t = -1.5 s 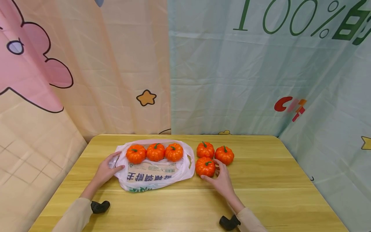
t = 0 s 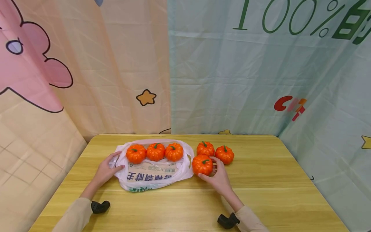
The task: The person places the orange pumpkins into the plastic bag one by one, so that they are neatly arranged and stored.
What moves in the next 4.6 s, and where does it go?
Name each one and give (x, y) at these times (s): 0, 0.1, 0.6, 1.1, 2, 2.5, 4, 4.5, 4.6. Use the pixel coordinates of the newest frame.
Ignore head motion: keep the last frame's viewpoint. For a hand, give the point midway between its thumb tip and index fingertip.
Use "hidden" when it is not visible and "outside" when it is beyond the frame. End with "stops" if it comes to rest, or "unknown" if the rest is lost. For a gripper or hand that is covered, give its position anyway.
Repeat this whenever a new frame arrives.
small orange pumpkin: (202, 166) (201, 165) (189, 161) (171, 165) (149, 169) (144, 170) (135, 173) stops
right hand: (204, 166) (202, 166) (189, 163) (172, 165) (148, 169) (143, 169) (135, 173) (138, 172) (140, 171)

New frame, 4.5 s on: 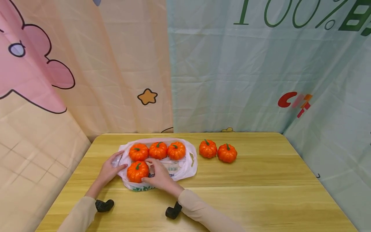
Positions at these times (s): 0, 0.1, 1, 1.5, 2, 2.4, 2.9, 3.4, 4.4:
right hand: (141, 171) (142, 170) (169, 163) (187, 161) (207, 159) (221, 155) (228, 151) stops

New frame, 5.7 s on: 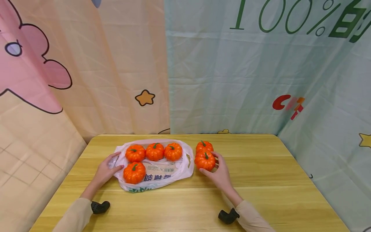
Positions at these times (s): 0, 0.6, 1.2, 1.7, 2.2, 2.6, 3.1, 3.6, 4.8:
small orange pumpkin: (205, 160) (189, 163) (174, 164) (163, 167) (159, 168) (156, 169) stops
right hand: (205, 161) (187, 163) (172, 164) (162, 167) (157, 168) (154, 169) (155, 170) (157, 168) (194, 154)

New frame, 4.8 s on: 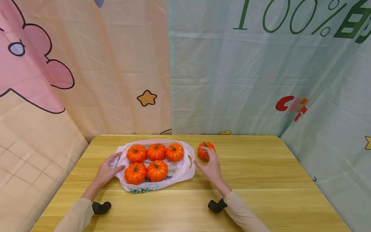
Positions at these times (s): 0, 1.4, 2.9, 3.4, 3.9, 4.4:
small orange pumpkin: (206, 151) (206, 150) (206, 150) (196, 153) (183, 163) (179, 168)
right hand: (196, 155) (205, 150) (205, 150) (195, 153) (182, 164) (177, 169)

